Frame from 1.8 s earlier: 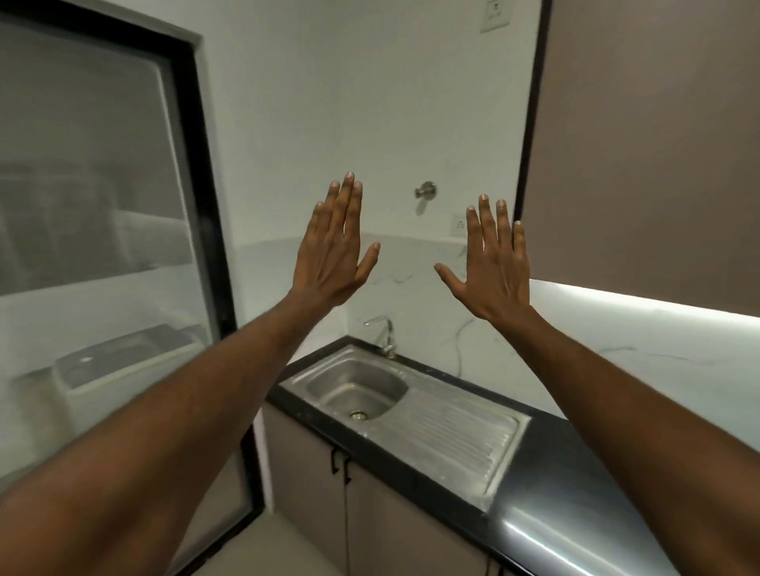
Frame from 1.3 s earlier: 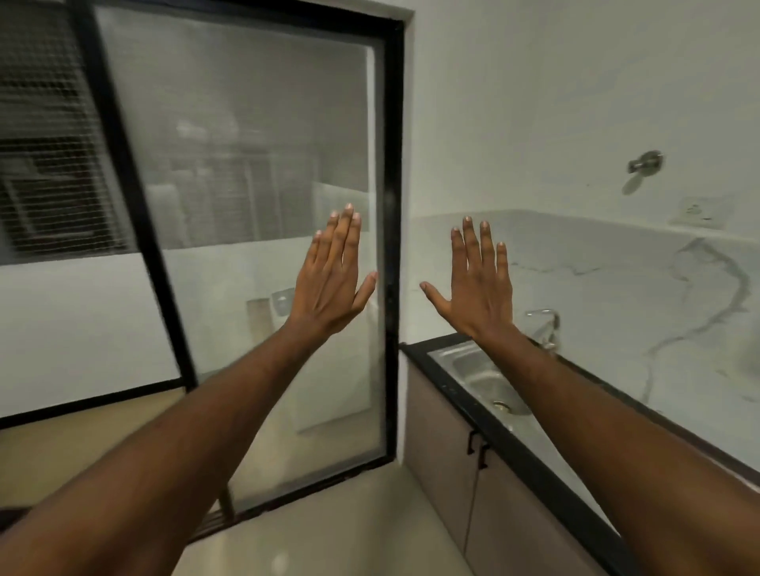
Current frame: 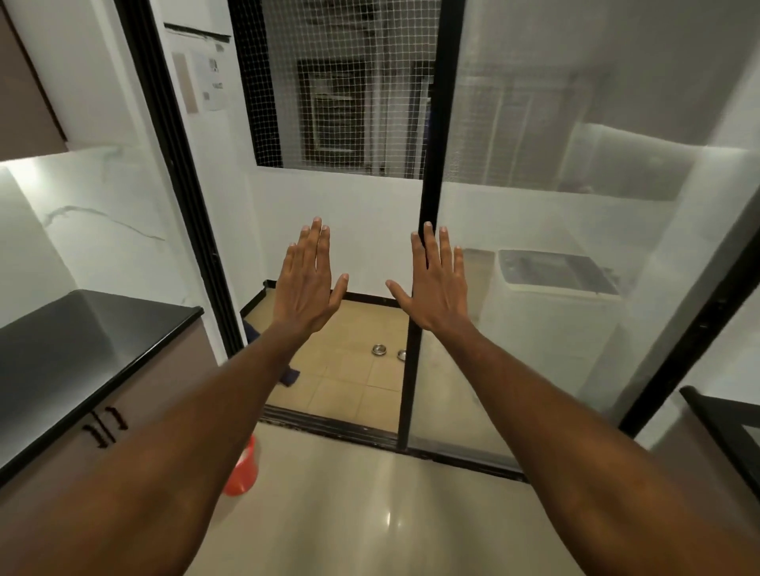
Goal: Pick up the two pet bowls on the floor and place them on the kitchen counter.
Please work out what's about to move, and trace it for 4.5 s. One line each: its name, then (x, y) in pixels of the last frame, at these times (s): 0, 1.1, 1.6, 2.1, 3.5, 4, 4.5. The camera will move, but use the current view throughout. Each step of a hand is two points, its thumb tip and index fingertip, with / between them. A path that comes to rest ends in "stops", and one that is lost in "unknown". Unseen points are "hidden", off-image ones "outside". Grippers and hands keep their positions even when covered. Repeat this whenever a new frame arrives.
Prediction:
left hand: (345, 274)/(321, 230) (329, 214)/(316, 189) (332, 214)/(323, 195) (349, 232)/(344, 217) (380, 303)/(376, 297) (376, 342)/(369, 342) (372, 350)/(371, 353)
right hand: (391, 280)/(421, 234) (353, 218)/(368, 196) (353, 218)/(371, 203) (363, 235)/(378, 226) (393, 305)/(405, 303) (404, 346)/(411, 349) (406, 357)/(407, 360)

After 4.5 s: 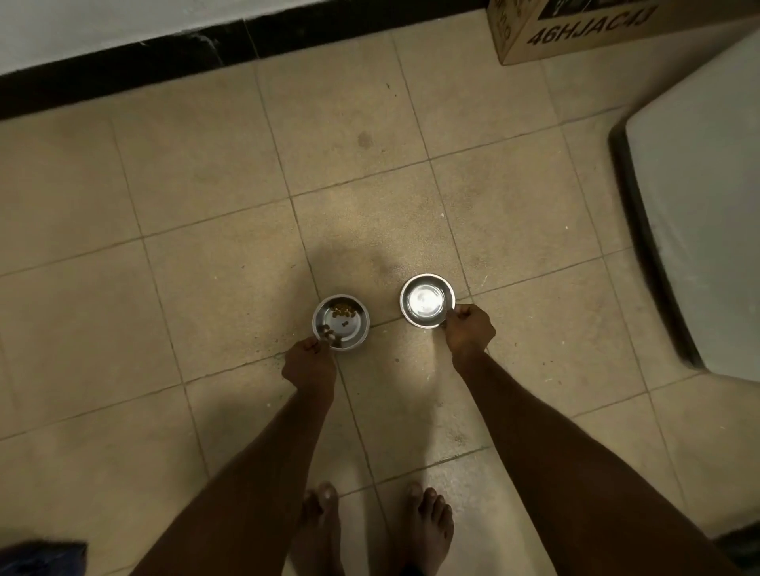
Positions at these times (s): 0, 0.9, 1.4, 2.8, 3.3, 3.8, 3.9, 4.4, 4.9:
steel pet bowl with kibble: (341, 323) (195, 121) hidden hidden hidden hidden hidden hidden hidden
empty steel pet bowl: (427, 300) (407, 83) hidden hidden hidden hidden hidden hidden hidden
left hand: (324, 345)/(321, 347) (127, 165)/(132, 199) unknown
right hand: (453, 315)/(452, 313) (480, 139)/(473, 153) unknown

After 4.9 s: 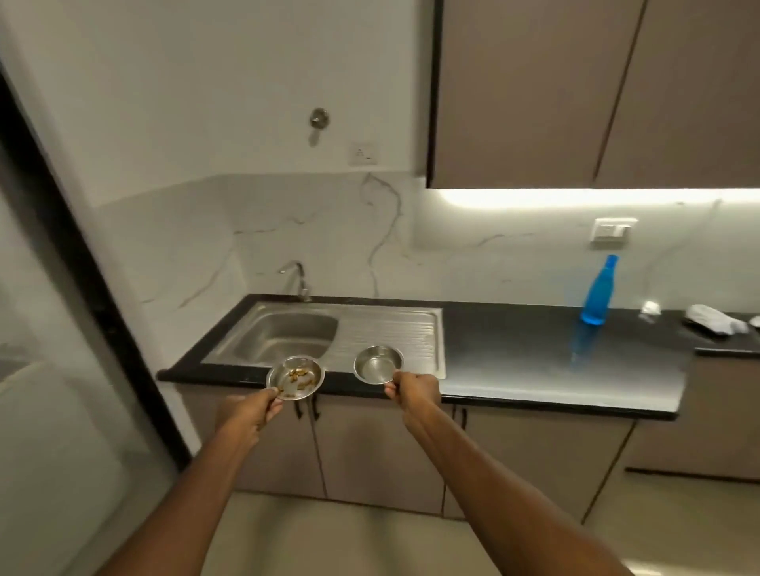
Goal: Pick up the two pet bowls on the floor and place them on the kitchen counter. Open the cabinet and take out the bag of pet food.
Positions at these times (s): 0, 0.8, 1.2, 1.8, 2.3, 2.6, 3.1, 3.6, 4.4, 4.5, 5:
steel pet bowl with kibble: (296, 378) (481, 315) (494, 322) (491, 349) (491, 351) (495, 343) stops
empty steel pet bowl: (378, 365) (541, 320) (544, 328) (533, 345) stops
left hand: (278, 393)/(276, 400) (472, 310)/(468, 314) (491, 317)/(486, 322) (492, 342)/(485, 347) (490, 345)/(486, 350) (494, 330)/(485, 328) (518, 275)/(498, 249) (509, 199)/(491, 170) (540, 145)/(522, 107) (544, 144)/(525, 108) (549, 156)/(535, 120)
right hand: (397, 378)/(394, 380) (549, 327)/(548, 330) (557, 330)/(555, 332) (546, 345)/(544, 345) (552, 348)/(551, 353) (555, 334)/(560, 338) (533, 265)/(549, 254) (535, 193)/(561, 165) (587, 148)/(626, 109) (591, 149)/(628, 110) (602, 159)/(638, 120)

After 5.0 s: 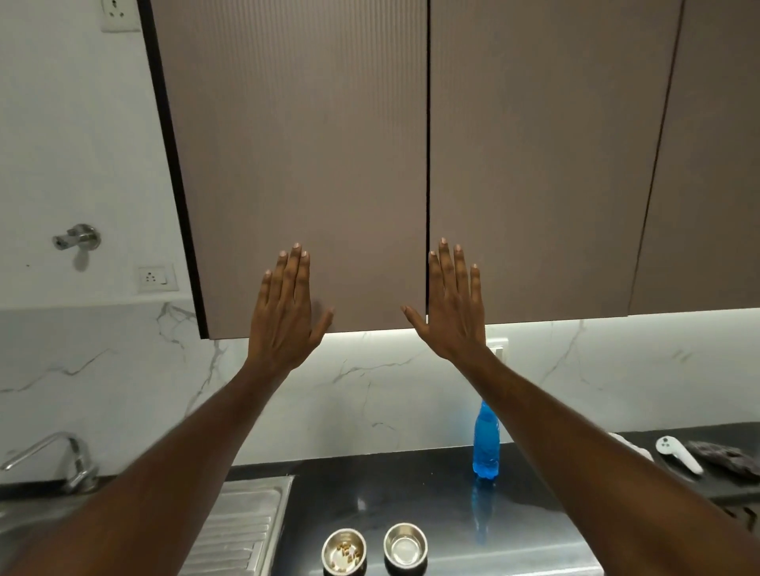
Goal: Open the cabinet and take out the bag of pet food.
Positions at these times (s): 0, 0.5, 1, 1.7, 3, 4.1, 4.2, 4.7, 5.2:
brown cabinet door: (302, 160) (302, 160) (311, 190) (303, 134) (151, 92) (95, 157) stops
brown cabinet door: (544, 154) (544, 154) (542, 185) (582, 129) (694, 118) outside stops
left hand: (328, 303)/(297, 255) (381, 321)/(386, 345) (376, 307)/(387, 313) (451, 341)/(354, 321) (253, 317)/(245, 202) (418, 371)/(415, 203) (451, 378)/(449, 201) (549, 365)/(525, 200) (454, 303)/(428, 227)
right hand: (408, 302)/(441, 251) (458, 318)/(471, 325) (455, 305)/(448, 311) (455, 316)/(523, 323) (757, 315)/(759, 246) (703, 363)/(735, 219) (696, 362)/(728, 217) (669, 352)/(706, 215) (547, 311)/(568, 231)

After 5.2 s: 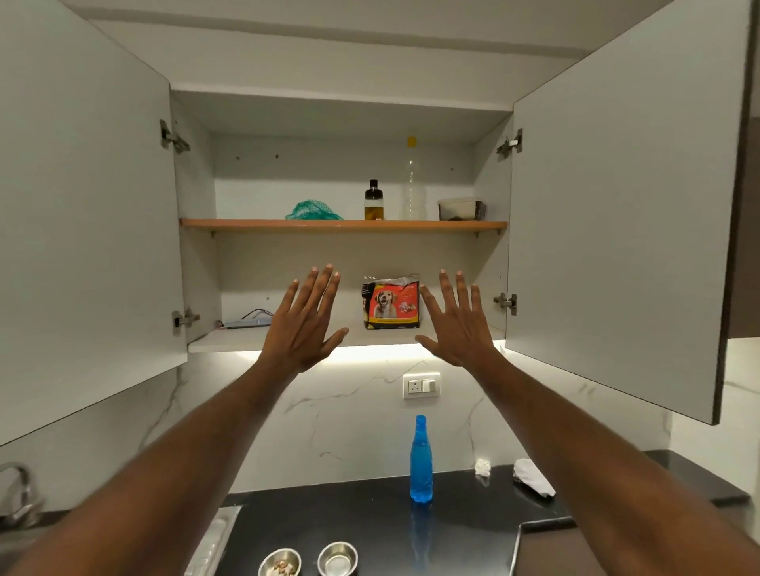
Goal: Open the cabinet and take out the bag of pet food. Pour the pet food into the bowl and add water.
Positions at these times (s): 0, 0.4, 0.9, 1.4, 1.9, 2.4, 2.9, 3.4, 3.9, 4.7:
red pet food bag: (391, 303) (391, 303) (391, 303) (393, 304) (386, 305) (355, 337) (345, 468) (327, 555) outside (327, 570)
left hand: (346, 326)/(331, 276) (349, 308)/(331, 273) (369, 294)/(346, 280) (366, 287)/(369, 300) (355, 292)/(356, 296) (312, 317)/(316, 321) (305, 454)/(312, 459) (292, 546)/(293, 544) (285, 575)/outside (279, 568)/(289, 566)
right hand: (415, 334)/(427, 281) (398, 321)/(412, 279) (396, 300)/(420, 278) (407, 276)/(405, 288) (405, 273)/(402, 280) (378, 302)/(373, 309) (368, 435)/(367, 436) (349, 521)/(350, 511) (334, 549)/(345, 540) (309, 568)/(334, 526)

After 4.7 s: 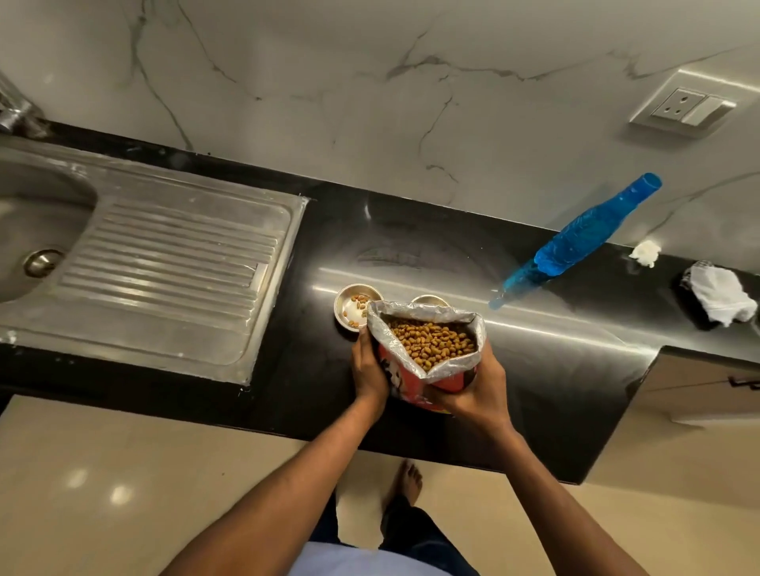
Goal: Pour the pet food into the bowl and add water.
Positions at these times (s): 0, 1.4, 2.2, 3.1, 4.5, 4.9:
left hand: (364, 331)/(376, 327) (367, 327)/(389, 335) (365, 327)/(384, 335) (364, 322)/(369, 318) (370, 314)/(369, 308) (371, 318)/(378, 315)
right hand: (416, 389)/(454, 325) (419, 357)/(445, 306) (415, 358)/(443, 311) (414, 364)/(451, 304) (398, 306)/(451, 280) (393, 305)/(447, 278)

